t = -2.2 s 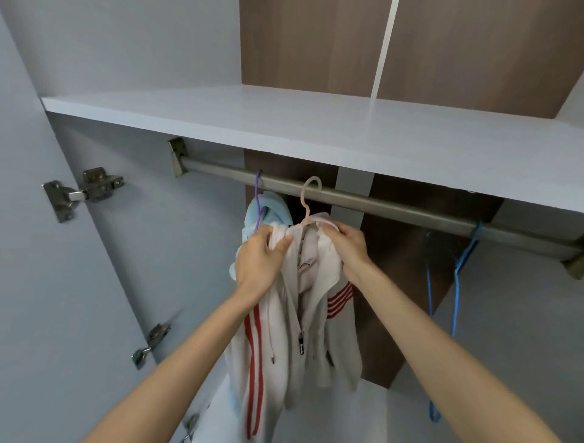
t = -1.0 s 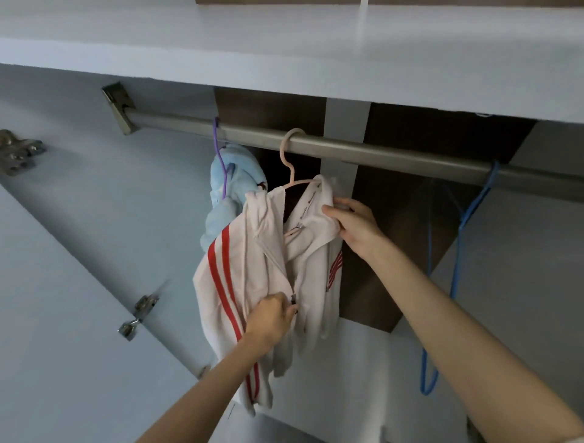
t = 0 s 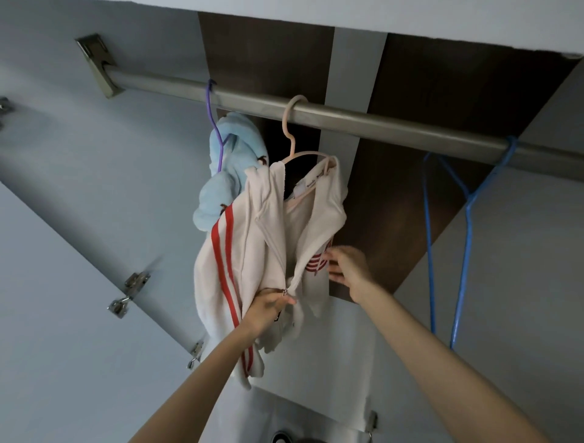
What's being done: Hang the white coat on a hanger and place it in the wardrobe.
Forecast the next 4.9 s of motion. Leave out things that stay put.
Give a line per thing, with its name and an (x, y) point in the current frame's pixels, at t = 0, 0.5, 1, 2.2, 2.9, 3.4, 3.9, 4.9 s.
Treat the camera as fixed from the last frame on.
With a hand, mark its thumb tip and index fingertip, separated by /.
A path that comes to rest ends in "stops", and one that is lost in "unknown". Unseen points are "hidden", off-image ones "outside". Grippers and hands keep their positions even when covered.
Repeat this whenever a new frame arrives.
white zip hoodie with red stripes: (265, 251) (269, 319) (273, 416) outside outside outside outside outside
left hand: (287, 298)/(295, 305) (281, 346)/(289, 356) (287, 344)/(292, 361) (190, 371)/(188, 378) (179, 406)/(155, 415) (141, 344)/(134, 347) (141, 351)/(124, 360) (186, 324)/(201, 373)
right hand: (330, 253)/(325, 252) (306, 312)/(302, 318) (304, 331)/(293, 332) (238, 382)/(230, 355) (234, 365)/(211, 354) (209, 367)/(184, 353) (210, 333)/(197, 349) (261, 312)/(244, 328)

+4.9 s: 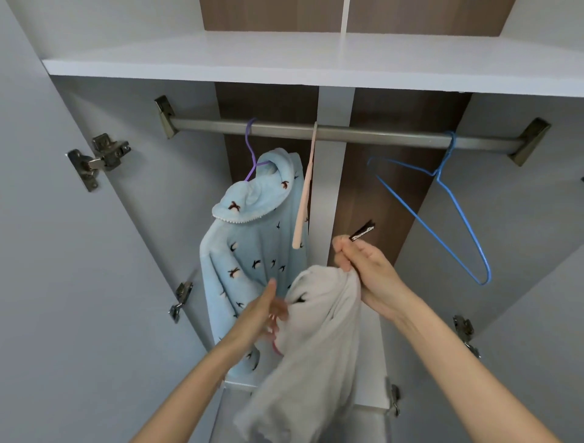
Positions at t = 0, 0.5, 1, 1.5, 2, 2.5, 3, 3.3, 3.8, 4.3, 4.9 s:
white zip hoodie with red stripes: (310, 352) (353, 369) (293, 336) (257, 306) (283, 249) (291, 250) (256, 276) (226, 320) (227, 369) (314, 419) outside
pale pink plastic hanger: (308, 178) (308, 178) (308, 178) (308, 178) (310, 177) (313, 173) (288, 166) (309, 231) (351, 342) (433, 399) (550, 419)
left hand: (276, 276)/(288, 314) (318, 306)/(321, 317) (273, 244)/(278, 242) (263, 202)/(262, 204) (262, 186)/(261, 185) (258, 189)/(256, 189) (230, 201)/(229, 203) (193, 227)/(194, 222) (231, 252)/(228, 256) (356, 301)/(357, 291) (418, 322)/(378, 305)
right hand: (342, 238)/(333, 250) (357, 266)/(349, 285) (318, 318)/(312, 332) (299, 272)/(294, 279) (311, 162)/(305, 148) (312, 139)/(308, 151) (304, 129)/(301, 146) (306, 198)/(311, 208) (337, 301)/(341, 307) (391, 310)/(413, 347) (473, 317)/(479, 345)

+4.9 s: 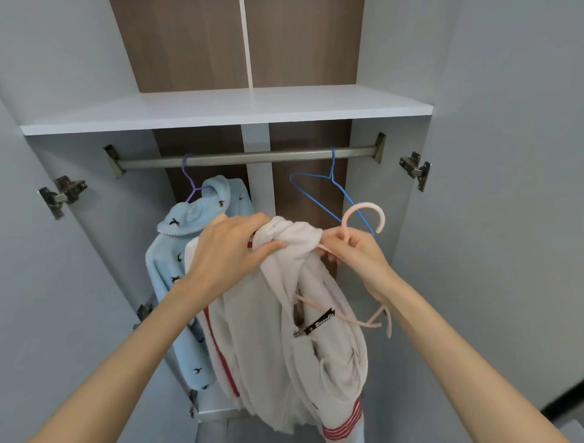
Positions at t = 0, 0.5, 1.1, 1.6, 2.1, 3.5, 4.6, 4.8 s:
white zip hoodie with red stripes: (283, 329) (244, 321) (239, 324) (242, 336) (243, 336) (274, 332) (259, 314) (256, 316)
pale pink plastic hanger: (339, 260) (305, 221) (240, 250) (234, 269) (254, 251) (279, 236) (268, 219) (269, 221)
left hand: (285, 238)/(265, 237) (252, 218)/(242, 221) (195, 258)/(176, 275) (202, 272)/(171, 296) (220, 257)/(194, 276) (247, 241)/(248, 256) (243, 233)/(251, 244) (245, 232)/(250, 245)
right hand: (319, 235)/(321, 246) (275, 356)/(277, 338) (323, 295)/(316, 285) (338, 291)/(346, 290) (317, 275)/(301, 258) (323, 255)/(309, 236) (280, 290)/(278, 295) (297, 254)/(302, 254)

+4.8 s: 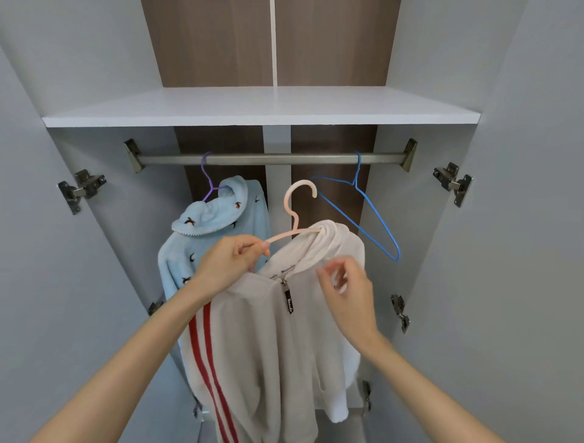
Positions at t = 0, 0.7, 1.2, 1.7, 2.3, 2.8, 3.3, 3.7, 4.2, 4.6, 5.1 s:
white zip hoodie with red stripes: (274, 333) (288, 343) (280, 325) (269, 337) (309, 348) (310, 336) (317, 339) (300, 346) (258, 333) (240, 326) (235, 324)
pale pink plastic hanger: (295, 233) (344, 238) (349, 242) (328, 240) (308, 250) (345, 236) (316, 244) (307, 244) (264, 228) (228, 233) (251, 242)
left hand: (266, 241)/(271, 255) (245, 272)/(232, 260) (222, 224)/(235, 220) (211, 224)/(216, 233) (250, 278)/(245, 272) (266, 282)/(251, 295) (271, 255)/(260, 227) (279, 247)/(280, 252) (238, 233)/(241, 247) (212, 242)/(218, 255) (229, 251)/(233, 265)
right hand: (321, 268)/(326, 268) (340, 215)/(336, 245) (341, 221)/(352, 250) (317, 219)/(328, 252) (300, 228)/(310, 258) (341, 218)/(339, 245) (306, 226)/(312, 253) (319, 239)/(315, 241) (330, 270)/(332, 265) (326, 265)/(340, 282) (301, 252)/(311, 250)

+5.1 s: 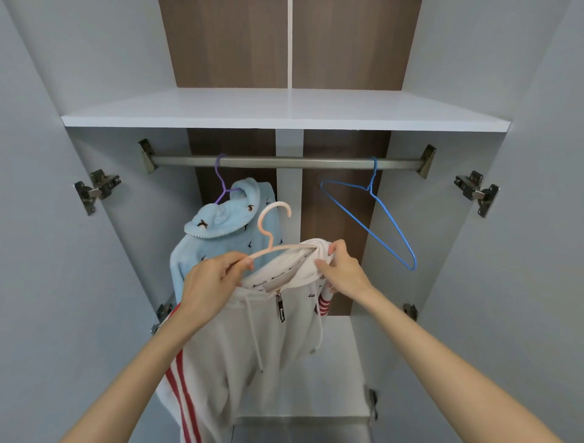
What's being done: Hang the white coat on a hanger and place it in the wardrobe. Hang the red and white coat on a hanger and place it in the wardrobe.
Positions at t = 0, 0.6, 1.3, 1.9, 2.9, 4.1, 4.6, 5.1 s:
white zip hoodie with red stripes: (251, 333) (283, 348) (248, 327) (272, 286) (270, 283) (293, 398) stops
pale pink plastic hanger: (271, 249) (264, 251) (268, 228) (272, 188) (274, 190) (274, 190) hidden hidden
left hand: (247, 257)/(252, 272) (239, 262)/(242, 276) (248, 234)/(250, 245) (264, 190)/(270, 195) (262, 194)/(259, 184) outside outside outside
right hand: (318, 260)/(328, 258) (310, 242)/(312, 245) (278, 224)/(272, 223) (279, 184)/(271, 182) (293, 201)/(286, 196) outside unknown

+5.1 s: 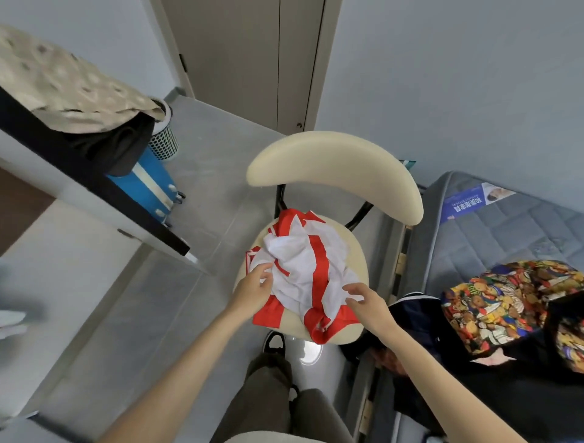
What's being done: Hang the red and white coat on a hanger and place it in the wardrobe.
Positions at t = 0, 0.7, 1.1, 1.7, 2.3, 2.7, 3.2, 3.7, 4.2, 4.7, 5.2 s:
left hand: (268, 275)/(272, 263) (307, 275)/(306, 267) (305, 278)/(302, 268) (293, 290)/(291, 292) (318, 298)/(325, 306) (297, 301)/(298, 299) (297, 324)/(289, 315) (301, 326)/(299, 322) (309, 324)/(307, 320) (319, 323)/(314, 321) (319, 327)/(316, 326)
right hand: (349, 297)/(343, 287) (325, 256)/(327, 248) (321, 249)/(321, 253) (305, 303)/(306, 305) (334, 312)/(331, 313) (363, 294)/(365, 296) (323, 325)/(324, 324) (317, 328)/(316, 328) (329, 323)/(331, 329) (330, 334)/(324, 337) (326, 329)/(320, 337)

